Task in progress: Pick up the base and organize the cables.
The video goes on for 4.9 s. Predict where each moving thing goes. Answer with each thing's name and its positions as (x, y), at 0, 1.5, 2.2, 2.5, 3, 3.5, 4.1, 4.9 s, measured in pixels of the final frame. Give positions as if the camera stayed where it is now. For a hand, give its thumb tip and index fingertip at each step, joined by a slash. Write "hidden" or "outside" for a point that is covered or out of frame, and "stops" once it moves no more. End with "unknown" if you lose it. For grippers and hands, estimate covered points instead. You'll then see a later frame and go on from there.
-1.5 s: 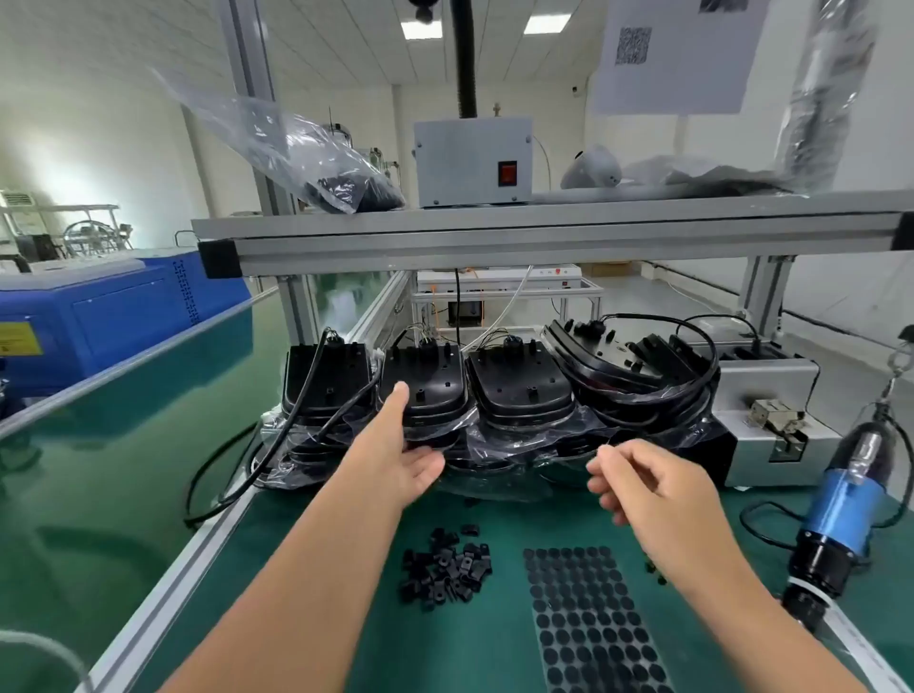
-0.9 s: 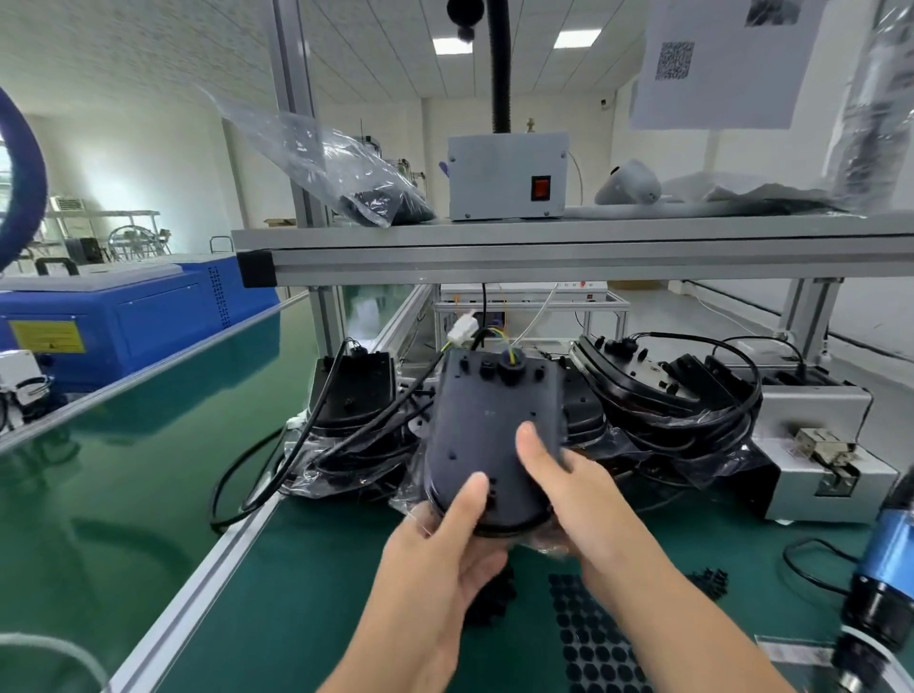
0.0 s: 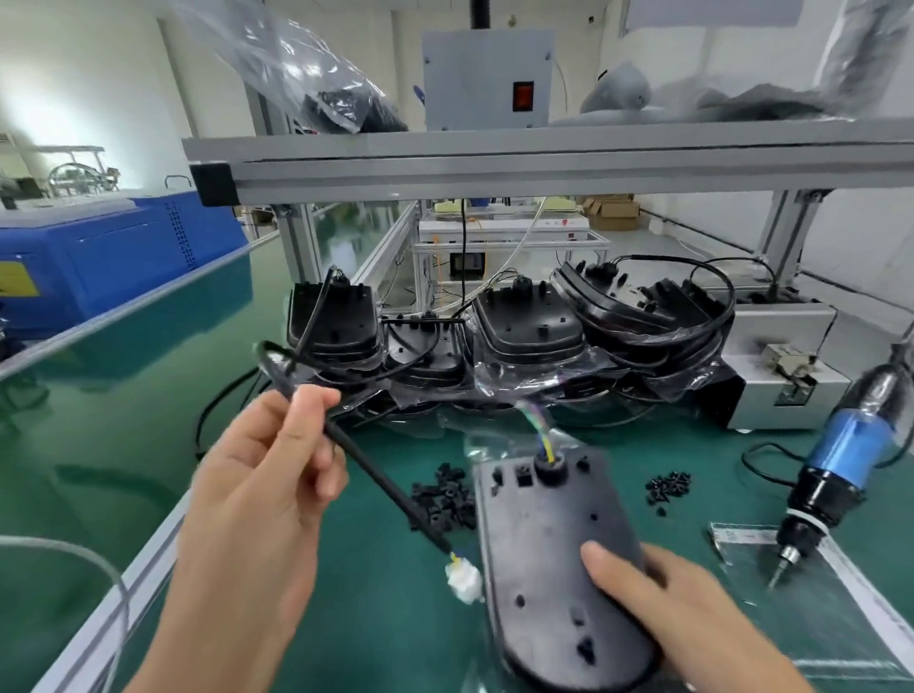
black plastic base: (560, 569) (549, 625) stops
black cable with white connector: (357, 457) (482, 422) (390, 235) (407, 312) (411, 389) (371, 475) (460, 371) (469, 652)
left hand: (312, 387)/(334, 400) (420, 333)/(428, 333) (172, 164)/(182, 158) (146, 266)/(154, 264) (262, 299)/(271, 309) (232, 333)/(240, 336) (442, 355)/(474, 373) (518, 683)/(517, 542)
right hand: (579, 552)/(573, 557) (482, 444)/(491, 453) (455, 218)/(470, 309) (497, 310)/(498, 376) (472, 345)/(456, 400) (404, 539)/(446, 569) (469, 357)/(469, 382) (547, 520)/(522, 517)

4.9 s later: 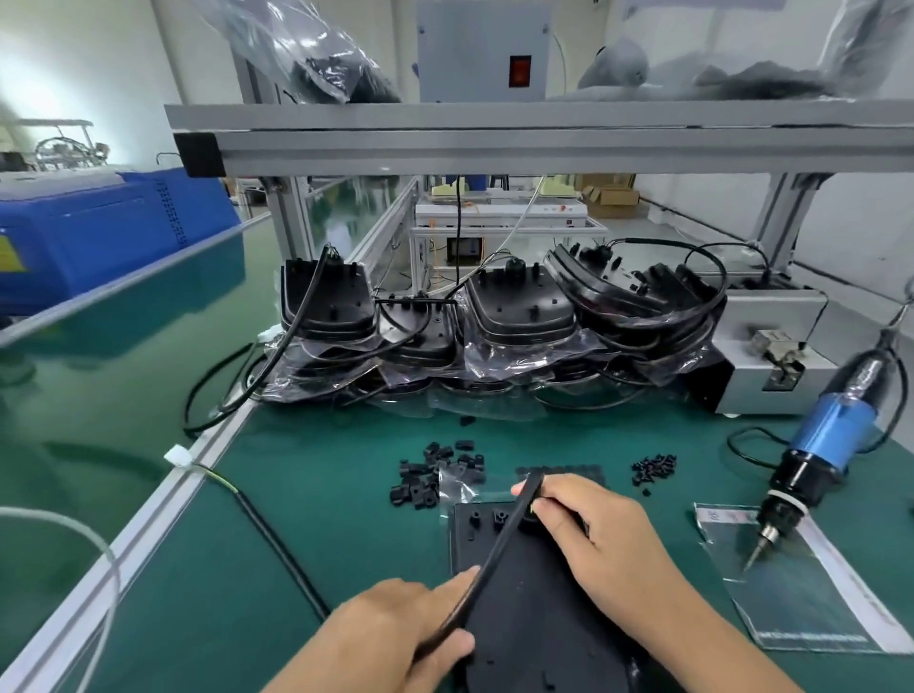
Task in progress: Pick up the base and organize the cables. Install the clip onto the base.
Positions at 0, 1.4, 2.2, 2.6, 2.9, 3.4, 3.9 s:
black cable with white connector: (450, 622) (351, 604) (360, 629) stops
left hand: (495, 650)/(500, 517) (446, 439)/(443, 444) (445, 422)/(445, 426) (457, 471)/(471, 441) (456, 461)/(476, 448) (442, 440)/(451, 439) (442, 443)/(449, 435)
right hand: (532, 498)/(508, 495) (507, 474)/(496, 476) (487, 423)/(477, 438) (529, 460)/(509, 461) (522, 456)/(505, 456) (458, 482)/(465, 464) (471, 507)/(473, 498)

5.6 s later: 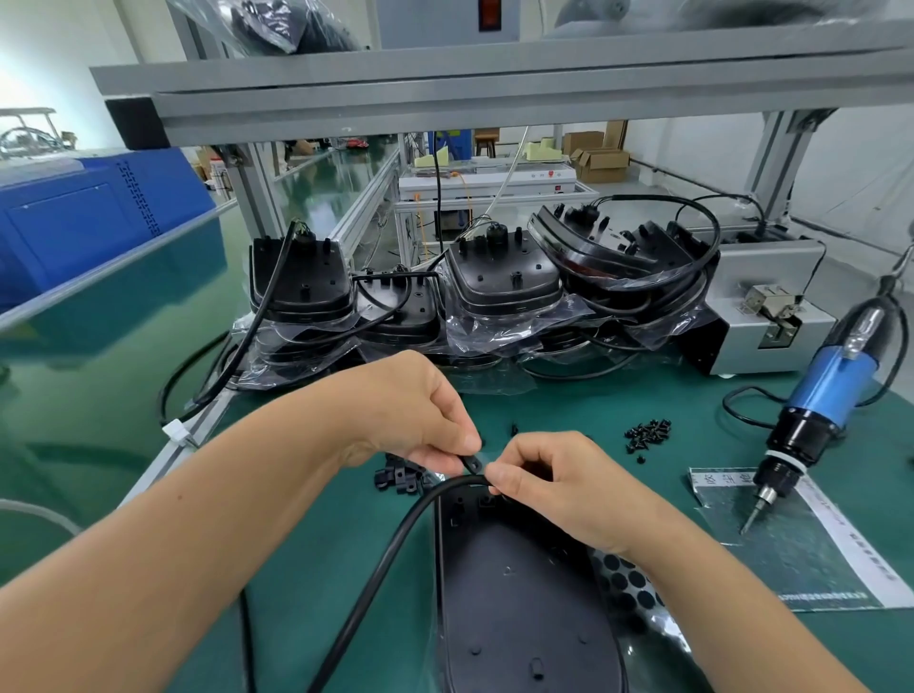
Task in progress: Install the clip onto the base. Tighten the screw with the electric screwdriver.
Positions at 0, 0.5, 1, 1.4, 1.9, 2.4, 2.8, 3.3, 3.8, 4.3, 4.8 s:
black cable with white connector: (357, 614) (364, 616) (354, 618) (362, 617) (336, 625) (356, 565) stops
small black cable clip: (473, 464) (467, 473) (481, 485) (495, 496) (489, 496) (491, 489) hidden hidden hidden hidden hidden
small black screw: hidden hidden hidden hidden hidden hidden (634, 423) (647, 430) (666, 436) (671, 443) (596, 413)
blue electric screwdriver: (830, 386) (830, 386) (830, 386) (830, 386) (830, 386) (830, 386) (830, 386) (830, 386) (830, 386) (822, 363) (906, 304)
left hand: (472, 449)/(475, 452) (476, 454)/(471, 462) (486, 471)/(481, 452) (488, 489)/(486, 496) (489, 482)/(492, 481) (560, 419)/(561, 424) (622, 430)/(634, 419) (644, 431)/(650, 438) (657, 439)/(660, 440) (660, 458)/(669, 449) (594, 425)/(605, 407)
right hand: (482, 465)/(494, 492) (478, 468)/(494, 490) (482, 460)/(499, 490) (501, 477)/(491, 480) (501, 470)/(500, 481) (656, 448)/(663, 454) (639, 427)/(633, 437) (647, 431)/(639, 426) (853, 400)/(860, 397) (781, 359)/(761, 374) (801, 275)/(795, 287)

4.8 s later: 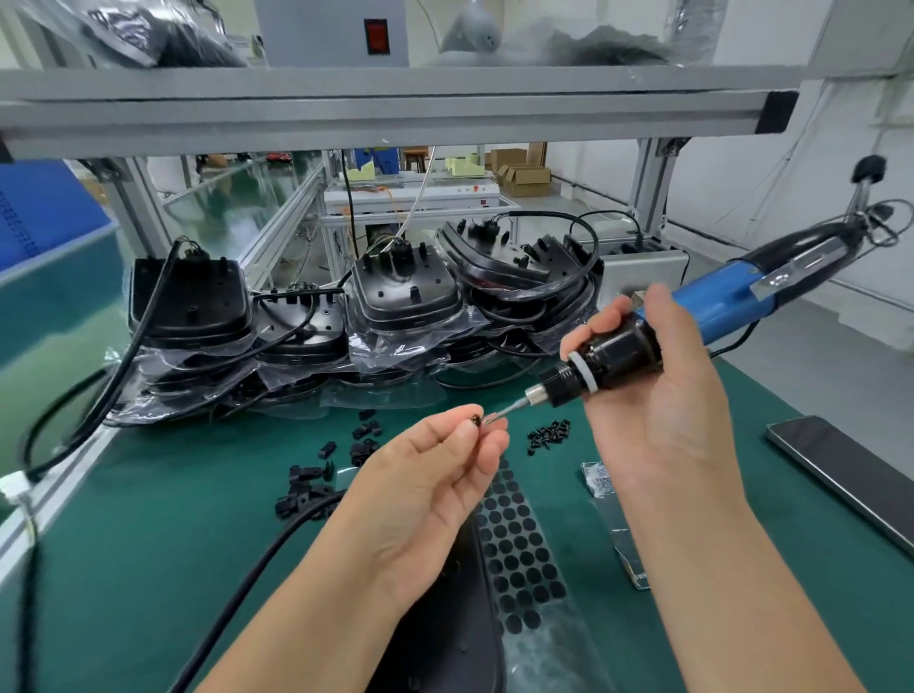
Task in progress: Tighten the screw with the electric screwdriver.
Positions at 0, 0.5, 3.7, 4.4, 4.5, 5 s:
black cable with white connector: (236, 600) (236, 600) (215, 651) (220, 658) (221, 659) (205, 678)
small black screw: (477, 420) (470, 425) (385, 505) stops
blue electric screwdriver: (714, 306) (701, 321) (346, 342) (368, 338) (373, 338) (338, 338)
left hand: (475, 432)/(486, 413) (459, 441)/(468, 421) (389, 488)/(372, 508) (389, 486)/(386, 498) (389, 485)/(384, 499) (383, 488)/(382, 505)
right hand: (635, 284)/(634, 294) (622, 295)/(622, 301) (365, 296)/(332, 358) (420, 303)/(346, 350) (421, 303)/(348, 349) (407, 288)/(323, 349)

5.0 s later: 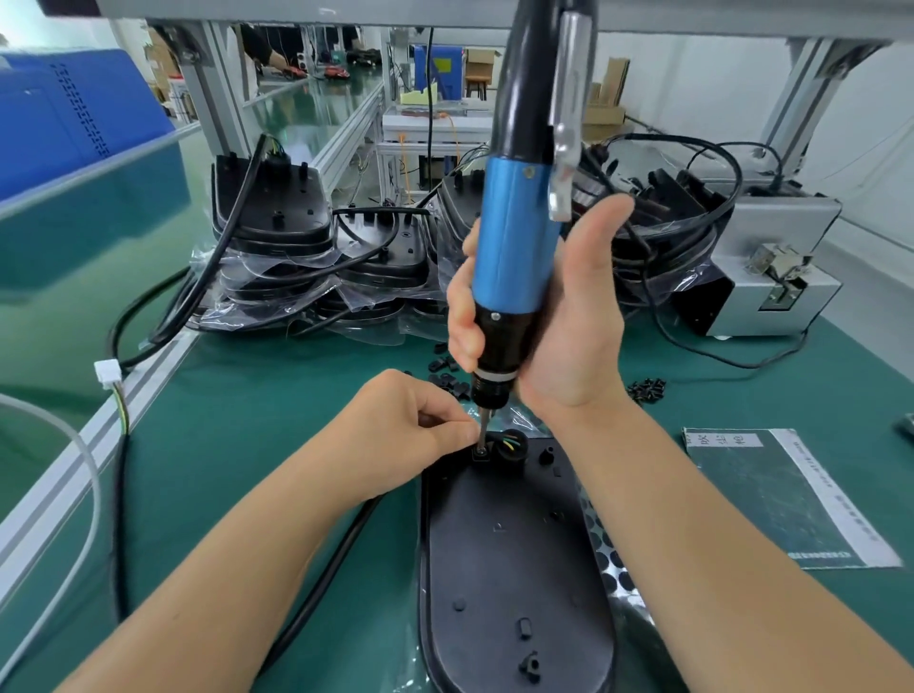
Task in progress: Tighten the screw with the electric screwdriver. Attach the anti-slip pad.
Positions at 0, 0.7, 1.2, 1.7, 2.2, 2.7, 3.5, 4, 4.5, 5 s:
black plastic base: (511, 564) (488, 564) (412, 541) (397, 551) (419, 571) stops
black cable with white connector: (317, 593) (313, 613) (184, 636) (38, 570) (194, 599) stops
small black cable clip: (481, 453) (386, 450) stops
blue electric screwdriver: (516, 236) (819, 334) (823, 342) stops
sheet of round black pads: (607, 557) (607, 557) (607, 557) (559, 528) (579, 533) (578, 485) (586, 490) (584, 493) stops
left hand: (475, 426)/(479, 444) (464, 480)/(494, 465) (336, 452)/(389, 432) (396, 421)/(436, 392) (573, 546)/(531, 445) (558, 461)/(533, 433) (568, 433)/(564, 428) (573, 432)/(564, 430) (572, 435)/(570, 421) (578, 423)/(568, 427)
right hand: (602, 180)/(452, 261) (878, 290)/(789, 326) (794, 334)/(788, 374) (543, 531)/(517, 420) (560, 535)/(536, 424) (556, 460)/(546, 419) (572, 428)/(575, 422) (583, 432)/(588, 424) (578, 434)/(591, 434) (577, 424)/(576, 420)

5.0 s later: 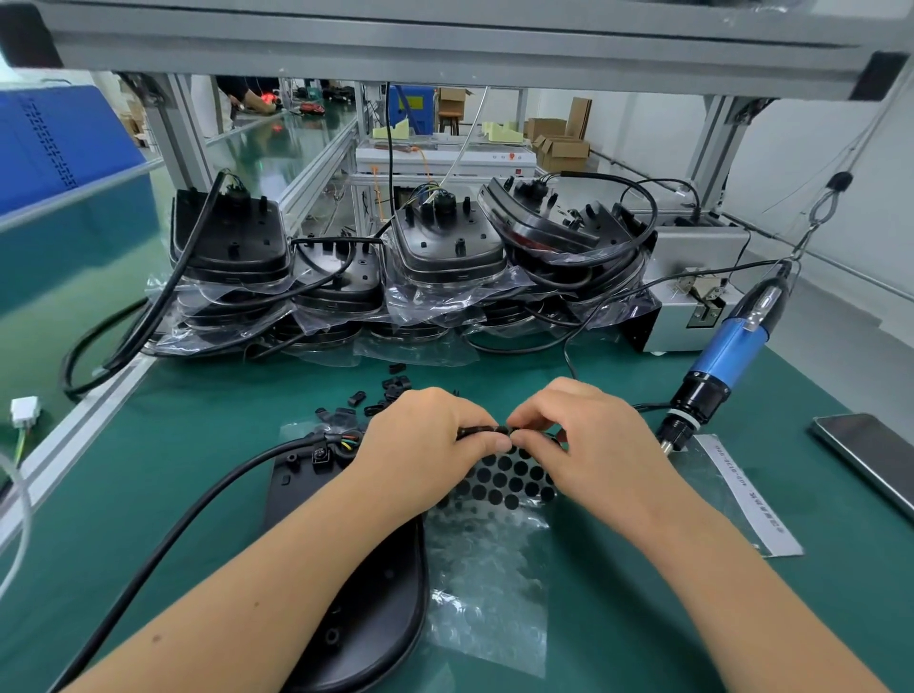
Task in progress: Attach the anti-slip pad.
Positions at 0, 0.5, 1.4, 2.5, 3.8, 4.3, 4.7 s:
black plastic base: (360, 579) (360, 579) (360, 579) (360, 579) (349, 562) stops
black cable with white connector: (126, 593) (126, 593) (126, 593) (126, 593) (126, 593) (126, 593) (60, 687)
sheet of round black pads: (497, 489) (497, 487) (496, 490) (509, 526) (408, 559) stops
round black anti-slip pad: hidden hidden (514, 441) (511, 441) (383, 498) stops
left hand: (511, 433)/(505, 436) (513, 434)/(508, 435) (514, 436)/(506, 439) (512, 460)/(484, 429) (353, 401)/(341, 426) (354, 400)/(338, 431) (247, 472)/(237, 516)
right hand: (511, 433)/(510, 430) (515, 438)/(522, 437) (517, 434)/(520, 434) (503, 451)/(511, 467) (377, 490)/(370, 508) (381, 495)/(391, 489) (404, 468)/(423, 487)

